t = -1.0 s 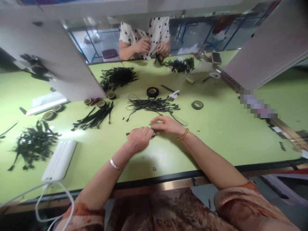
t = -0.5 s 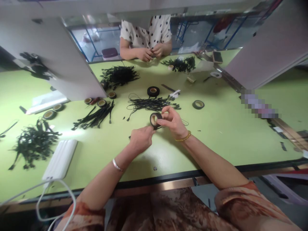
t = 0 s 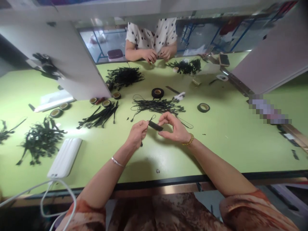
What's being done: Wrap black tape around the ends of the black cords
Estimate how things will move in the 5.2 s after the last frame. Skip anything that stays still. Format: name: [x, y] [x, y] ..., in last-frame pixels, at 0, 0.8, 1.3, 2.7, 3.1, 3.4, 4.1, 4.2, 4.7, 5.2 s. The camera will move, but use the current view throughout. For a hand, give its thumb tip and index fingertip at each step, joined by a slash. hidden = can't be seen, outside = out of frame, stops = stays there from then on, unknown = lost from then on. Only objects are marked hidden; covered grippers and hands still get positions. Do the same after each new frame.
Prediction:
black tape roll: [155, 126] [162, 124] [156, 125] [159, 122] [153, 126] [153, 126] [152, 126] [153, 125] [158, 123] [161, 123]
black cord with connectors: [147, 124] [158, 134] [149, 125] [150, 125] [146, 124] [148, 124] [149, 124] [149, 125] [155, 130] [155, 131]
left hand: [150, 120]/[145, 128] [159, 136]/[155, 139] [151, 120]/[144, 130] [153, 123]/[150, 131] [146, 119]/[146, 127] [148, 122]/[148, 127] [149, 121]/[146, 129] [149, 121]/[145, 130] [158, 131]/[155, 137] [156, 132]/[153, 139]
right hand: [158, 132]/[160, 122] [161, 121]/[169, 115] [158, 128]/[161, 123] [164, 123]/[168, 120] [152, 132]/[158, 126] [153, 131]/[156, 127] [152, 130]/[158, 134] [152, 129]/[158, 132] [155, 123]/[156, 119] [161, 121]/[168, 115]

